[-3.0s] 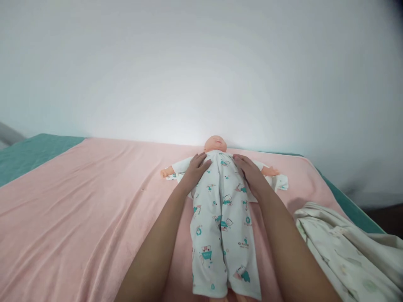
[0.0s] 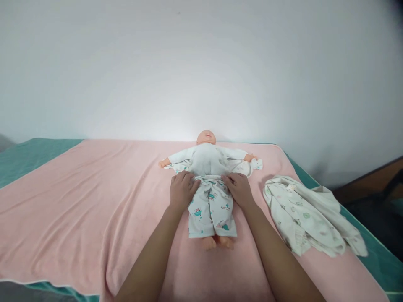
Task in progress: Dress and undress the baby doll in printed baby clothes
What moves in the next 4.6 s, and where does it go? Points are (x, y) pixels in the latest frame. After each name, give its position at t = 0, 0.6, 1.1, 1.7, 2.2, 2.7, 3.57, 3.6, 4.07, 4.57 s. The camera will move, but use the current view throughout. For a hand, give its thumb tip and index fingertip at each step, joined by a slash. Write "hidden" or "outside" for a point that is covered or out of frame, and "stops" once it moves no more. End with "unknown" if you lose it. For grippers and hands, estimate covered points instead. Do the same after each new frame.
white baby pants with teal print: (211, 206) (210, 202) (209, 202) (204, 208) (206, 209) (210, 207) (211, 212) (211, 212) (212, 213) (209, 230)
left hand: (198, 181)/(195, 179) (193, 170)/(193, 163) (197, 171)/(196, 160) (188, 164)/(194, 164) (187, 171)/(192, 165) (189, 184)/(187, 186) (191, 190)/(192, 193) (191, 191)/(192, 194) (205, 205)/(201, 190) (205, 250)/(199, 225)
right hand: (223, 177)/(228, 186) (221, 175)/(224, 179) (211, 180)/(215, 173) (192, 184)/(189, 183) (194, 188)/(191, 186) (206, 174)/(210, 182) (221, 189)/(226, 191) (221, 188)/(226, 190) (222, 199)/(223, 200) (228, 278)/(222, 228)

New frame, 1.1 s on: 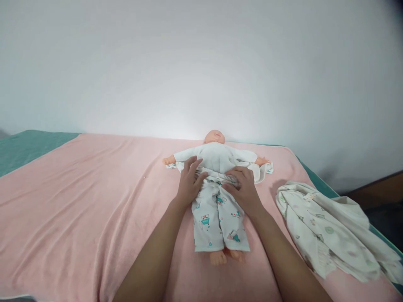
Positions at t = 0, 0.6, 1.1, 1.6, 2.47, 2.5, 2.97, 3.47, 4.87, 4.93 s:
white baby pants with teal print: (219, 210) (213, 217) (216, 218) (218, 215) (218, 218) (218, 219) (219, 216) (216, 228) outside outside
left hand: (205, 173)/(203, 161) (194, 165)/(200, 165) (193, 173)/(199, 166) (195, 187)/(193, 190) (199, 196)/(200, 198) (198, 197)/(199, 199) (215, 214)/(210, 196) (217, 272)/(209, 238) unknown
right hand: (221, 185)/(225, 176) (198, 187)/(195, 186) (201, 193)/(198, 190) (216, 177)/(220, 187) (231, 195)/(236, 196) (231, 193)/(236, 196) (234, 208)/(234, 207) outside/(236, 243) unknown

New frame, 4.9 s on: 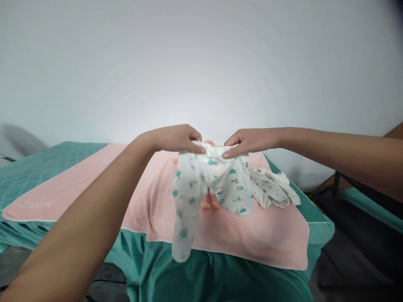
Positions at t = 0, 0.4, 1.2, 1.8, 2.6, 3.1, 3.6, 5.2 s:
baby doll with white cloth body: (210, 201) (210, 201) (210, 201) (210, 201) (202, 155) (156, 154) (144, 160) (149, 159)
white baby pants with teal print: (209, 176) (214, 176) (206, 163) (182, 189) (185, 192) stops
white baby shirt with teal print: (231, 164) (231, 164) (231, 164) (231, 164) (231, 164) (231, 164) (231, 164) (200, 169)
left hand: (205, 155)/(196, 155) (212, 148)/(207, 145) (207, 122)/(208, 122) (183, 170)/(184, 163) (200, 155)/(203, 160) (152, 154)/(157, 162) (133, 158)/(138, 163) (161, 160)/(160, 158)
right hand: (227, 160)/(231, 161) (218, 139)/(218, 152) (209, 138)/(210, 134) (209, 179)/(193, 180) (206, 141)/(212, 145) (169, 141)/(175, 144) (168, 147)/(170, 152) (214, 180)/(214, 180)

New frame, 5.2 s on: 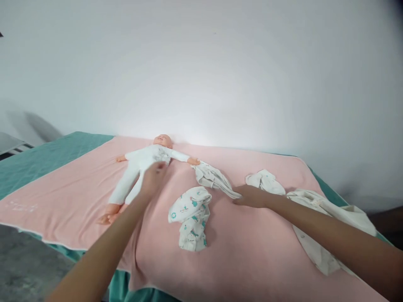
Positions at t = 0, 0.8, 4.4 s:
white baby pants with teal print: (191, 216) (233, 223) hidden
left hand: (162, 167)/(162, 163) (290, 242)/(281, 234) unknown
right hand: (235, 202)/(235, 200) (223, 194)/(223, 190) (346, 192)/(350, 203)

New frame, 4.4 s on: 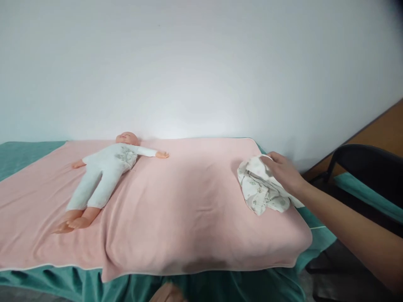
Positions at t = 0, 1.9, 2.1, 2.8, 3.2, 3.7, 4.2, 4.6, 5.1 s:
cream baby shirt with pale print: (261, 185) (255, 158) (223, 176) (176, 164) (187, 189) (192, 198) (213, 182) (197, 204) (191, 202)
right hand: (262, 158)/(266, 165) (264, 142)/(263, 136) (229, 161)/(228, 157) (216, 139)/(212, 130) (177, 151)/(183, 148) (210, 144)/(210, 139) (210, 129)/(207, 114) (244, 195)/(240, 195) (201, 166)/(207, 162)

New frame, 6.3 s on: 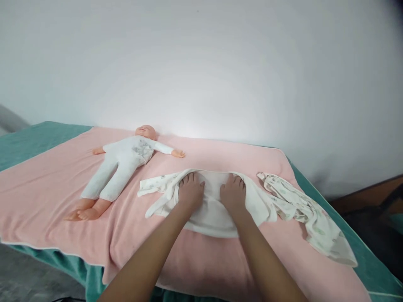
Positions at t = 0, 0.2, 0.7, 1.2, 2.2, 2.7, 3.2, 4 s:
baby doll with white cloth body: (125, 156) (125, 156) (125, 156) (125, 156) (125, 156) (125, 156) (139, 151) (224, 175)
cream baby shirt with pale print: (212, 201) (212, 195) (213, 182) (214, 180) (194, 184) stops
left hand: (203, 182)/(198, 174) (205, 173)/(200, 162) (207, 163)/(202, 156) (208, 182)/(201, 171) (151, 180)/(153, 171) unknown
right hand: (227, 184)/(230, 178) (225, 175)/(230, 170) (222, 165)/(231, 159) (219, 187)/(224, 174) (260, 207)/(253, 208) (152, 138)/(161, 137) (152, 122)/(170, 124) (226, 147)/(237, 140)

